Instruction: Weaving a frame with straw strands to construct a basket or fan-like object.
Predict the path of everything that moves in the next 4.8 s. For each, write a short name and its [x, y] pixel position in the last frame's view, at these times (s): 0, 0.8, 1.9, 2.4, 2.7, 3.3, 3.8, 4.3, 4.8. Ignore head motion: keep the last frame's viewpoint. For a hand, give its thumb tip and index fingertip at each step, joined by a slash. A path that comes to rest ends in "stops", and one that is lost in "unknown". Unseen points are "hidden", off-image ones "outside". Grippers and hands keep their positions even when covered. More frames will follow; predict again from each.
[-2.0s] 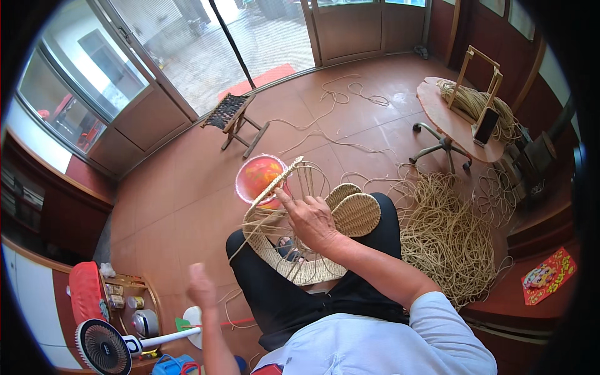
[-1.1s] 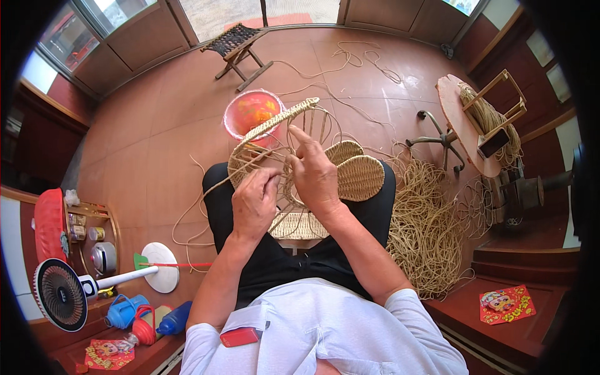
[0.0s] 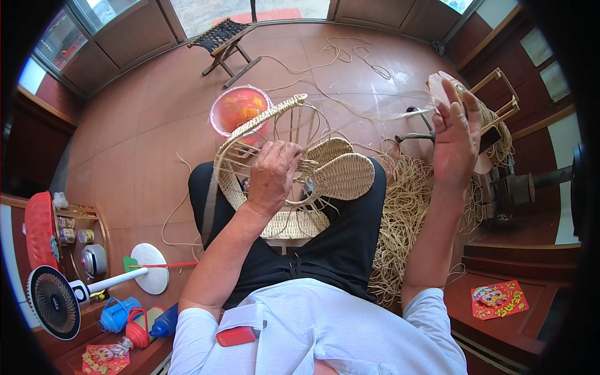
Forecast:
long straw weaving strand: [398, 115] [320, 92] [332, 87] [441, 194] [383, 186] [415, 158] [366, 189] [335, 140] [433, 195]
left hand: [298, 156]/[298, 151] [299, 160]/[301, 155] [304, 160]/[308, 149] [324, 167]/[331, 154] [315, 166]/[324, 154] [318, 166]/[324, 158] [317, 161]/[320, 155] [315, 159]/[314, 156] [320, 155]/[320, 144]
right hand: [449, 98]/[454, 87] [320, 173]/[314, 152] [319, 160]/[332, 122] [540, 240]/[539, 239] [439, 168]/[444, 150] [467, 178]/[461, 174] [439, 175]/[441, 167] [333, 160]/[331, 155] [476, 226]/[473, 223]

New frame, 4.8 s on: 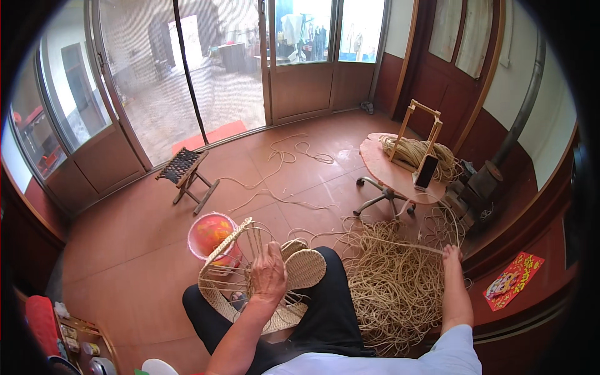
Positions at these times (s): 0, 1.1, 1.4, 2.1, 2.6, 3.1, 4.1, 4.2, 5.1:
long straw weaving strand: [403, 244] [204, 296] [181, 322] [162, 293] [234, 292] [155, 292] [298, 275] [299, 275] [256, 284]
left hand: [280, 260]/[276, 251] [135, 309]/[131, 301] [124, 373]/[112, 372] [125, 315]/[125, 309] [232, 303]/[226, 286] [116, 316]/[110, 310] [269, 254]/[270, 246] [272, 255]/[271, 248] [224, 236]/[221, 230]
right hand: [453, 244]/[451, 243] [285, 262]/[290, 261] [278, 260]/[279, 259] [287, 259]/[288, 257] [282, 261]/[289, 252] [281, 262]/[287, 251] [278, 267]/[279, 260] [278, 267]/[279, 259] [268, 281]/[261, 264]

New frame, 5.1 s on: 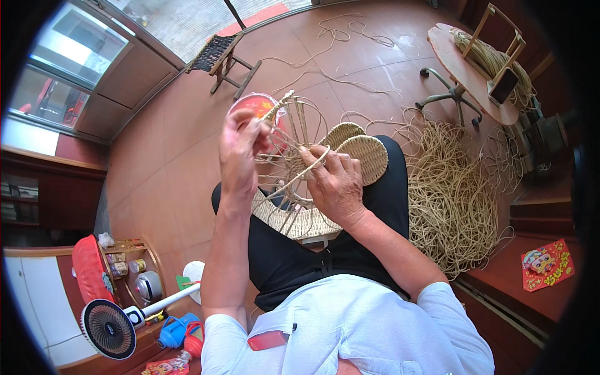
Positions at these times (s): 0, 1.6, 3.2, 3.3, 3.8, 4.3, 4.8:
long straw weaving strand: [295, 178] [202, 195] [331, 237] [334, 235] [192, 200] [225, 230] [228, 222]
left hand: [255, 118]/[252, 112] [106, 245]/[103, 245] [268, 160]/[267, 153] [270, 159]/[268, 154] [145, 233]/[147, 232] [175, 312]/[175, 316] [206, 304]/[207, 307]
right hand: [312, 174]/[303, 152] [271, 166]/[274, 159] [283, 158]/[291, 159] [282, 158]/[290, 160] [283, 156]/[284, 143] [283, 155]/[267, 126] [273, 153]/[252, 121]

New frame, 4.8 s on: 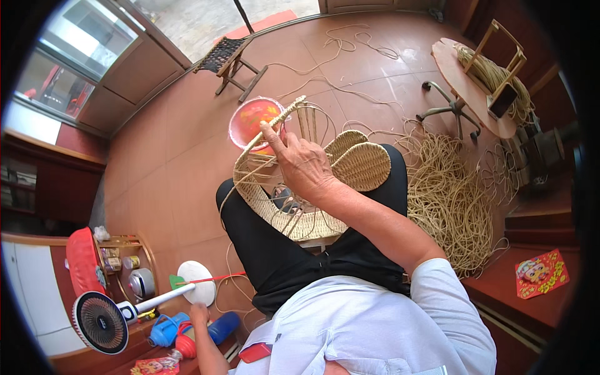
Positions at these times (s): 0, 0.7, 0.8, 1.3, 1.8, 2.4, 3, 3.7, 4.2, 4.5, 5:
long straw weaving strand: [225, 225] [230, 201] [234, 203] [361, 110] [311, 145] [311, 139] [358, 100] [425, 152] [429, 153] [346, 136] [472, 171]
left hand: [199, 306]/[199, 309] [283, 184]/[283, 175] [290, 171]/[291, 161] [307, 154]/[307, 151] [310, 162]/[311, 153] [306, 163]/[309, 153] [305, 166]/[306, 155] [327, 162]/[332, 154] [328, 158]/[328, 153] [333, 157]/[333, 153] [342, 148]/[338, 142]
right hand: [279, 156]/[262, 124] [299, 151]/[296, 128] [314, 149]/[308, 130] [406, 87]/[407, 70] [329, 153]/[329, 112] [310, 140]/[323, 91] [307, 143]/[319, 96] [498, 162]/[497, 151] [477, 160]/[481, 144] [349, 155]/[347, 146] [546, 211]/[545, 213]

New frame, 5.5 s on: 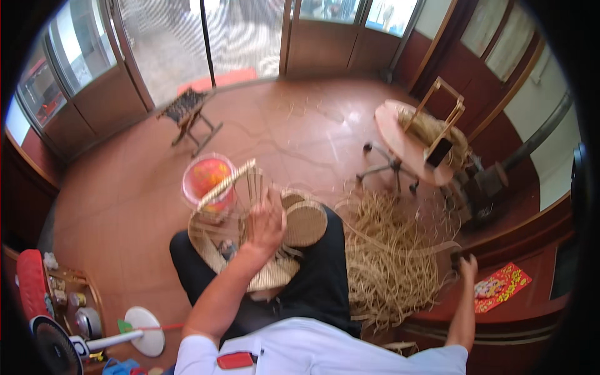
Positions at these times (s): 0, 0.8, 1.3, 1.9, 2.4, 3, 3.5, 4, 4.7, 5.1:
long straw weaving strand: [403, 249] [302, 181] [251, 185] [269, 171] [251, 189] [128, 273] [232, 207] [137, 280] [198, 207] [164, 281]
left hand: [277, 208]/[276, 195] [254, 201]/[255, 195] [226, 198]/[228, 190] [253, 178]/[253, 175] [230, 202]/[225, 195] [87, 270]/[79, 256] [214, 215]/[213, 210] [71, 287]/[67, 284] [161, 230]/[162, 224] [107, 336]/[111, 335]
right hand: [459, 258]/[463, 253] [360, 179]/[354, 174] [280, 223]/[273, 210] [262, 230]/[258, 206] [257, 228]/[254, 208] [244, 214]/[250, 214] [240, 215]/[246, 213] [236, 215]/[243, 214] [240, 212]/[242, 190] [235, 210]/[224, 180]

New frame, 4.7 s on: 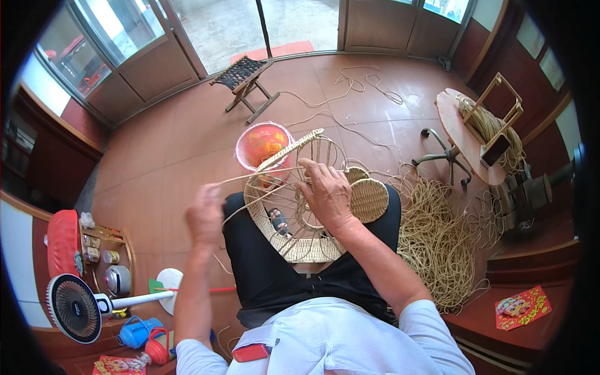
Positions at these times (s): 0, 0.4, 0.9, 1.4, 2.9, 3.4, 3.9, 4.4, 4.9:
long straw weaving strand: [253, 174] [207, 245] [215, 229] [323, 176] [344, 171] [441, 211] [351, 169] [436, 195] [425, 243]
left hand: [212, 194]/[213, 189] [139, 294]/[143, 294] [212, 262]/[218, 261] [299, 190]/[302, 181] [325, 187]/[329, 177] [341, 183]/[342, 181] [335, 184]/[335, 179] [347, 179]/[347, 170] [335, 176]/[338, 170]
right hand: [297, 183]/[302, 160] [293, 180]/[284, 148] [290, 178]/[281, 144] [351, 167]/[343, 157] [358, 173]/[355, 153] [532, 242]/[532, 241] [359, 185]/[361, 169] [521, 220]/[521, 217] [494, 289]/[493, 287]

